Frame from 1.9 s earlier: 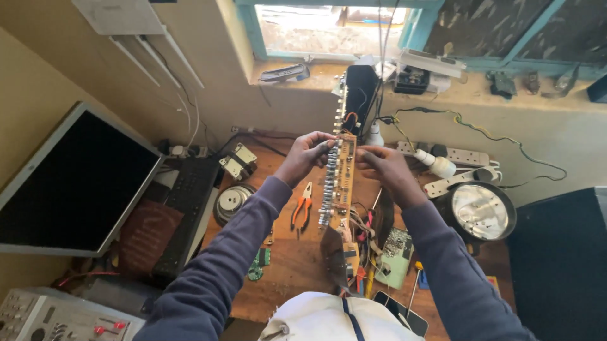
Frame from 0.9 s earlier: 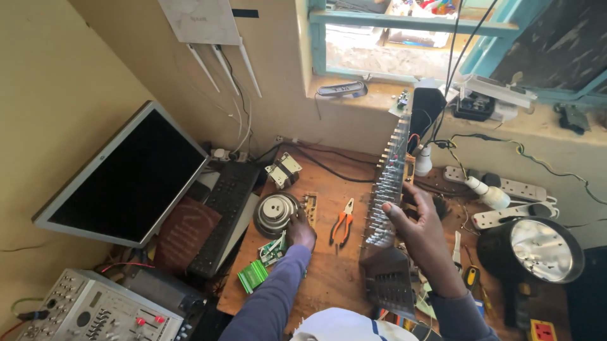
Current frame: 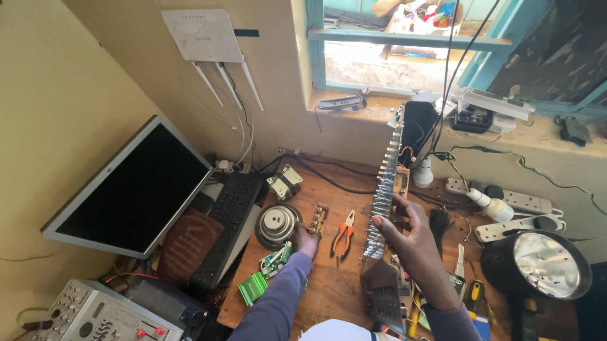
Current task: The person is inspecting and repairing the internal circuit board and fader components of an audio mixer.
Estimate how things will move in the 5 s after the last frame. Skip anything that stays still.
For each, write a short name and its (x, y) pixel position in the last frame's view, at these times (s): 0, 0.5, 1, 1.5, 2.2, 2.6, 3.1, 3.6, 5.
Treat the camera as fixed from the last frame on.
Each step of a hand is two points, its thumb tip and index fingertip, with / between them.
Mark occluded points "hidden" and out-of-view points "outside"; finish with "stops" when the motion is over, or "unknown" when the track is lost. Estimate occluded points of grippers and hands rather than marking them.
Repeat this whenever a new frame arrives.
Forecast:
black audio mixer panel with faders: (388, 204) (391, 210) (394, 228) (398, 210) (413, 219) stops
long tan circuit board with potentiometers: (317, 226) (393, 178) (437, 189) (494, 187) (550, 230) (525, 231) (533, 228) (554, 230) (588, 241)
left hand: (318, 235)/(311, 231) (356, 177)/(361, 165) (376, 172)/(390, 163) (395, 193)/(394, 175) (418, 205)/(411, 179) (422, 206)/(413, 180) (418, 211)/(415, 188) (408, 241)/(411, 212) (417, 227)/(409, 203)
right hand: (377, 218)/(390, 193) (378, 217)/(389, 188) (390, 200)/(398, 187) (449, 187)/(443, 190) (417, 214)/(408, 218) (412, 214)/(406, 218) (417, 214)/(412, 221) (424, 220)/(416, 223) (432, 222)/(421, 222)

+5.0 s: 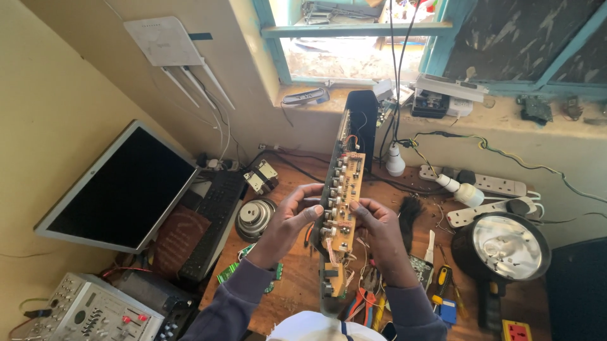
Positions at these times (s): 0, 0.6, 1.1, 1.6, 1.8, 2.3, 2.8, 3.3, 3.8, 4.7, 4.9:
left hand: (324, 208)/(326, 186) (322, 206)/(326, 186) (319, 206)/(323, 187) (321, 209)/(326, 188) (321, 208)/(325, 187) (327, 228)/(328, 188) (323, 226)/(327, 188) (320, 220)/(328, 190) (324, 229)/(330, 188) (336, 211)/(327, 191) (339, 210)/(332, 193)
right hand: (351, 203)/(346, 205) (349, 200)/(346, 202) (345, 203)/(342, 204) (345, 203)/(344, 202) (347, 201)/(344, 200) (350, 200)/(349, 198) (348, 199)/(348, 200) (349, 202)/(348, 203) (349, 203)/(349, 204) (348, 204)/(347, 205) (349, 191)/(347, 197)

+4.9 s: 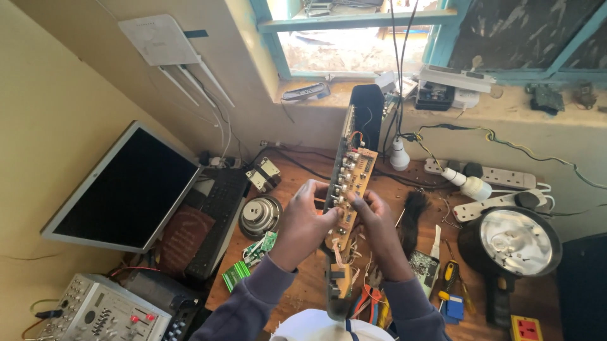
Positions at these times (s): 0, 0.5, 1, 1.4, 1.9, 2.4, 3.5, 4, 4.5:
black audio mixer panel with faders: (331, 197) (333, 197) (331, 198) (333, 198) (331, 198) (329, 203) (332, 202) (311, 199) (306, 199)
long tan circuit board with potentiometers: (354, 194) (353, 192) (349, 191) (351, 191) (346, 192) (342, 197) (350, 194) (334, 190) (331, 190)
left hand: (338, 212)/(331, 194) (339, 208)/(332, 196) (334, 208)/(331, 192) (333, 212)/(332, 194) (319, 219)/(322, 208) (314, 229)/(318, 229) (318, 238)/(318, 230) (302, 234)/(300, 231) (290, 227)/(296, 223)
right hand: (348, 192)/(346, 197) (331, 192)/(343, 194) (344, 182)/(340, 189) (349, 178)/(353, 175) (353, 187)/(360, 176) (343, 217)/(348, 199) (337, 233)/(349, 222) (320, 232)/(331, 219) (316, 234)/(326, 220)

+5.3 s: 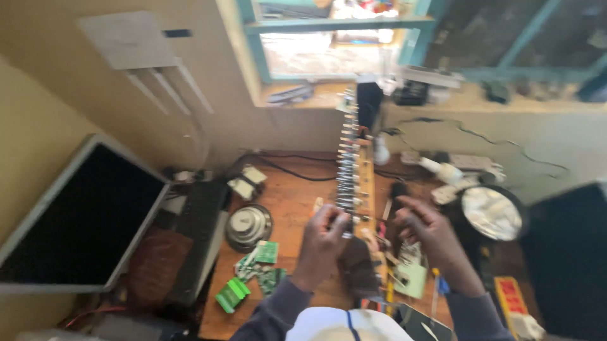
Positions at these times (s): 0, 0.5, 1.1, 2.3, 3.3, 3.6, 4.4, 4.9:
left hand: (347, 215)/(346, 223) (350, 215)/(352, 223) (346, 214)/(349, 221) (343, 216)/(346, 223) (343, 215)/(344, 222) (342, 213)/(344, 221) (345, 214)/(346, 219) (338, 208)/(339, 202)
right hand: (403, 215)/(399, 200) (423, 254)/(424, 247) (420, 251)/(420, 246) (421, 255)/(421, 252) (409, 257)/(412, 254) (415, 258)/(416, 255) (363, 194)/(362, 191) (349, 202)/(350, 200)

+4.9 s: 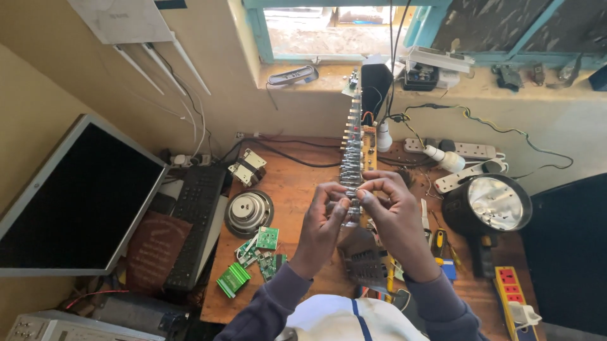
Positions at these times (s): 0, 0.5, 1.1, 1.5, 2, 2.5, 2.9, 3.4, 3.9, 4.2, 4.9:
left hand: (346, 199)/(347, 193) (342, 192)/(348, 192) (341, 211)/(344, 213) (341, 208)/(345, 213) (346, 210)/(349, 206) (344, 212)/(347, 208) (355, 220)/(353, 212) (352, 213)/(351, 205) (352, 219)/(344, 204) (344, 211)/(339, 206) (347, 211)/(333, 202)
right hand: (358, 193)/(359, 190) (350, 195)/(352, 190) (364, 194)/(373, 173) (361, 197)/(371, 174) (360, 198)/(370, 174) (354, 202)/(364, 173) (355, 202)/(371, 176) stops

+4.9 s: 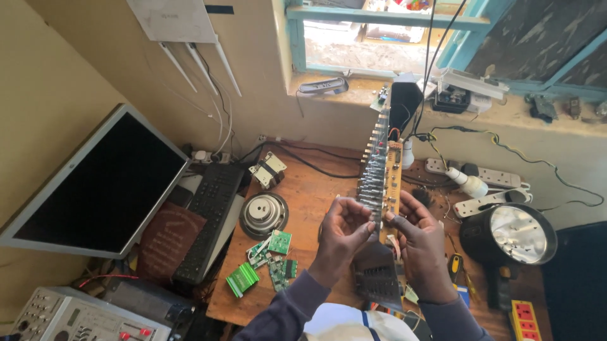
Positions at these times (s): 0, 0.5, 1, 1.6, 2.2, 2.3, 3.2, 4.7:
black audio mixer panel with faders: (377, 197) (373, 196) (373, 198) (372, 198) (375, 199) (375, 200) (396, 217) (379, 199)
long tan circuit board with potentiometers: (393, 186) (390, 186) (389, 187) (389, 188) (393, 187) (393, 188) (409, 199) (398, 188)
left hand: (374, 224)/(360, 213) (369, 224)/(366, 222) (369, 236)/(368, 218) (366, 223)/(364, 223) (371, 228)/(373, 222) (372, 234)/(371, 217) (384, 235)/(386, 226) (376, 224)/(373, 225)
right hand: (388, 216)/(397, 191) (386, 216)/(396, 192) (388, 218)/(396, 191) (388, 218)/(394, 191) (389, 218)/(397, 192) (390, 219)/(397, 192) (401, 229)/(411, 200) (389, 227)/(402, 192)

